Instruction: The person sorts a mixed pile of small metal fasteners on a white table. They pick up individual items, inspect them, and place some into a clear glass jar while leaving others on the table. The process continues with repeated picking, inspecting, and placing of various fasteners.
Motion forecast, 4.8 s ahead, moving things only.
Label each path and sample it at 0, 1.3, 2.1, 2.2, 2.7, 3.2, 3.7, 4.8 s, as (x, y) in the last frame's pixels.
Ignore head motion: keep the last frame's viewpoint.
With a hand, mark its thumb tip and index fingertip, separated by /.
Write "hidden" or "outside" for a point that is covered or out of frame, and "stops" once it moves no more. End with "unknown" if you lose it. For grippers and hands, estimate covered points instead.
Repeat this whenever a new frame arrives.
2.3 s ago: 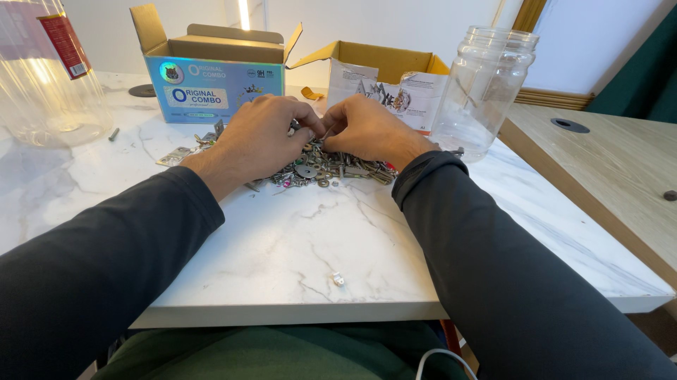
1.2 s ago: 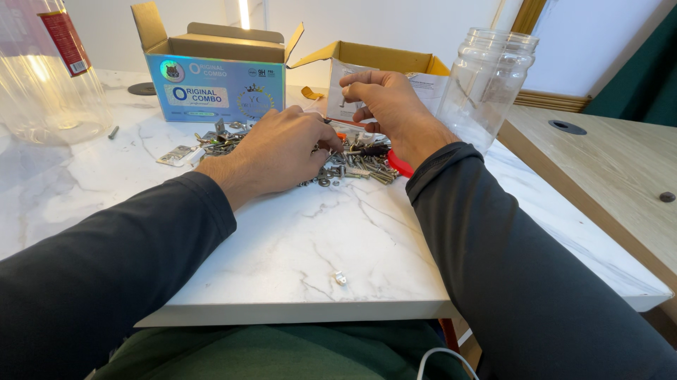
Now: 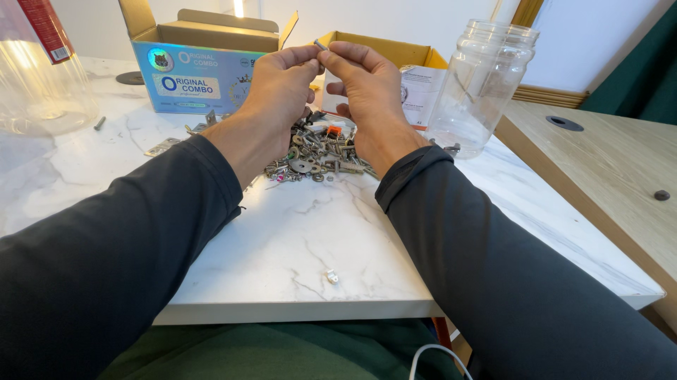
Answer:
small silver bolt: (319, 46) (328, 66) (365, 86) (374, 99) (376, 106) (373, 114) (347, 71) (349, 83)
small metal nut: hidden (338, 71) (448, 27) (476, 11) outside hidden hidden hidden
left hand: (316, 61)/(322, 52) (334, 69)/(344, 69) (363, 91)/(365, 89) (366, 112)/(369, 104) (374, 118)/(376, 112) (373, 126)/(379, 120) (352, 87)/(350, 87) (345, 99)/(338, 85)
right hand: (325, 58)/(330, 54) (341, 75)/(340, 69) (445, 36)/(454, 26) (472, 16)/(482, 10) (501, 4)/outside (478, 28)/(485, 20) (351, 51)/(355, 50) (356, 72)/(358, 75)

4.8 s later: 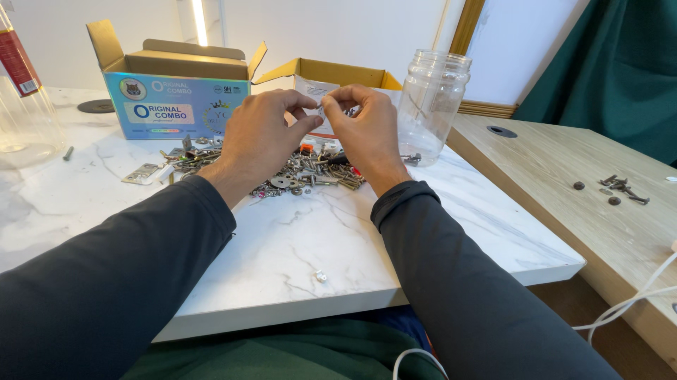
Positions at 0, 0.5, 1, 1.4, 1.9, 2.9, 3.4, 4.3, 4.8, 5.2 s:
small silver bolt: (319, 107) (354, 88) (426, 51) (457, 51) hidden hidden hidden hidden hidden hidden
thin brass screw: hidden hidden hidden hidden (335, 138) (303, 109) hidden hidden hidden hidden
left hand: (318, 121)/(310, 109) (338, 160)/(329, 155) (322, 166)/(325, 160) (317, 163)/(323, 158) (317, 149)/(324, 145) (300, 115)/(303, 109) (304, 129)/(308, 119) (304, 150)/(310, 143) (303, 151)/(308, 149) (306, 152)/(309, 150)
right hand: (325, 98)/(328, 100) (354, 92)/(358, 88) (428, 53)/(435, 50) (461, 58)/(465, 53) (449, 58)/(452, 58) (345, 133)/(342, 124) (369, 150)/(356, 139) (355, 147)/(343, 140) (353, 151)/(338, 144) (362, 151)/(347, 145)

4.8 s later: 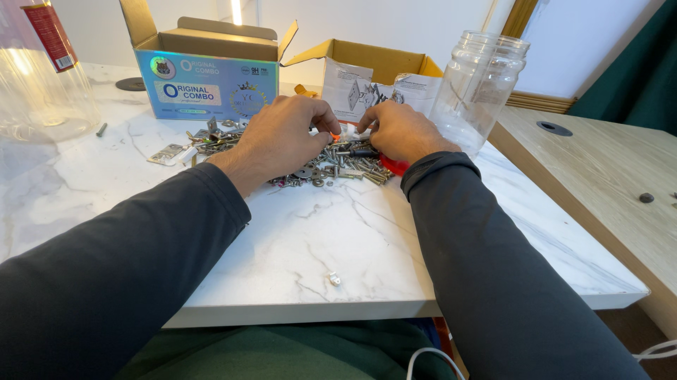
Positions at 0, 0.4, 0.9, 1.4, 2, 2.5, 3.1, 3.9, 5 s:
metal screw hook: hidden (365, 138) (362, 141) (366, 141) (354, 125) (338, 81) (323, 98) (225, 24) hidden
left hand: (324, 138)/(330, 135) (327, 139)/(331, 137) (324, 139)/(329, 136) (326, 138)/(329, 135) (327, 128)/(329, 115) (317, 76)/(312, 73) (328, 98)/(322, 85) (242, 58)/(220, 16) (335, 150)/(328, 134)
right hand: (379, 140)/(363, 132) (388, 141)/(373, 133) (377, 141)/(374, 130) (382, 142)/(374, 130) (373, 117)/(369, 101) (353, 72)/(360, 59) (330, 80)/(332, 71) (322, 106)/(327, 95) (362, 131)/(360, 116)

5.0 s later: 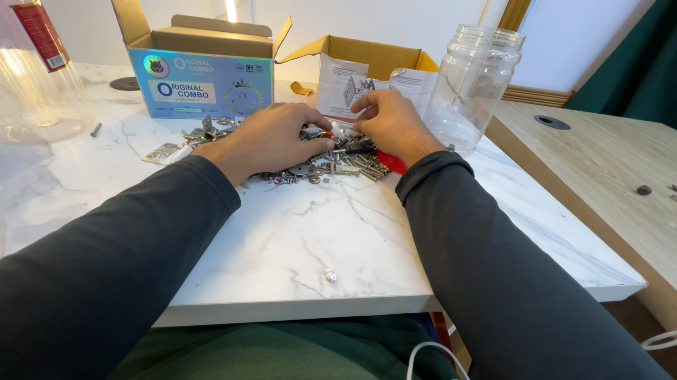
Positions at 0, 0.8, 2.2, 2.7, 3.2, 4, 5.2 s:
left hand: (331, 147)/(325, 132) (333, 131)/(331, 117) (310, 81)/(309, 80) (312, 92)/(310, 85) (298, 95)/(306, 94) (292, 80)/(298, 83) (316, 108)/(314, 94)
right hand: (358, 128)/(356, 114) (351, 129)/(345, 114) (347, 115)/(343, 110) (350, 108)/(343, 102) (332, 116)/(312, 113) (343, 105)/(328, 102) (322, 100)/(327, 88)

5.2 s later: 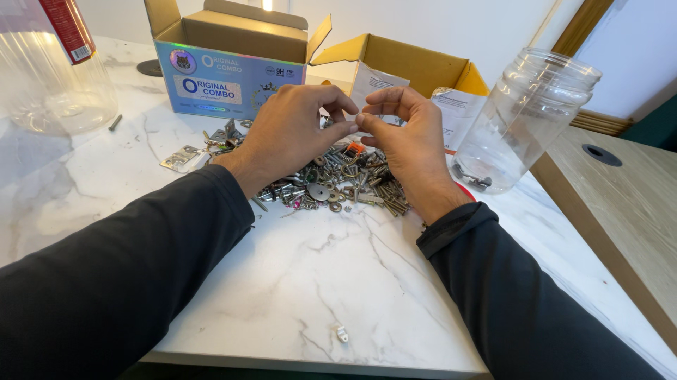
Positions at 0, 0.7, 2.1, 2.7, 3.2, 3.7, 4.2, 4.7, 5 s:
small white plastic clip: (357, 120) hidden hidden hidden hidden (348, 107) (424, 71) (414, 80) (417, 80)
left hand: (354, 129)/(352, 112) (336, 97)/(329, 92) (339, 118)/(338, 107) (332, 127)/(342, 120) (336, 122)/(344, 117) (334, 112)/(338, 106) (327, 112)/(333, 101) (325, 124)/(331, 113) (326, 127)/(331, 117)
right hand: (361, 118)/(368, 104) (364, 130)/(367, 115) (376, 129)/(372, 121) (426, 82)/(423, 81) (352, 102)/(352, 98) (354, 104)/(344, 106) (428, 81)/(425, 73) (399, 115)/(415, 87) (399, 112)/(421, 82)

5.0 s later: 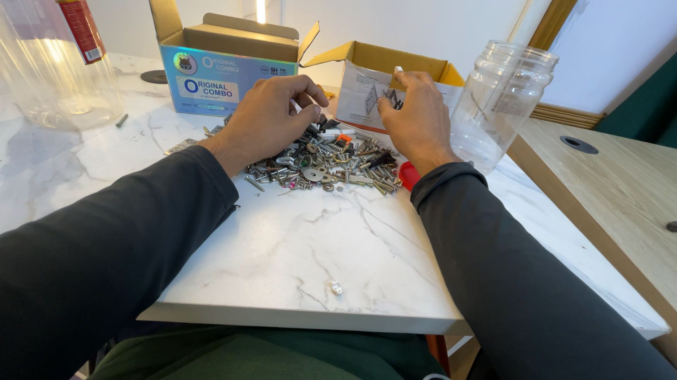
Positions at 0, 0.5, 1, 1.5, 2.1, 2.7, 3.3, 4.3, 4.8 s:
small white plastic clip: (398, 71) (421, 84) hidden hidden hidden hidden hidden hidden hidden
left hand: (316, 112)/(321, 105) (318, 117)/(323, 109) (318, 116)/(325, 109) (318, 115)/(323, 111) (318, 113)/(322, 109) (344, 145)/(337, 122) (342, 163)/(340, 151) (336, 151)/(345, 139) (326, 143)/(334, 133)
right hand: (383, 101)/(401, 73) (404, 68)/(396, 64) (334, 140)/(334, 128) (339, 143)/(331, 135) (333, 146)/(331, 131) (383, 123)/(372, 110) (362, 137)/(355, 124) (363, 137)/(356, 121) (347, 140)/(340, 129)

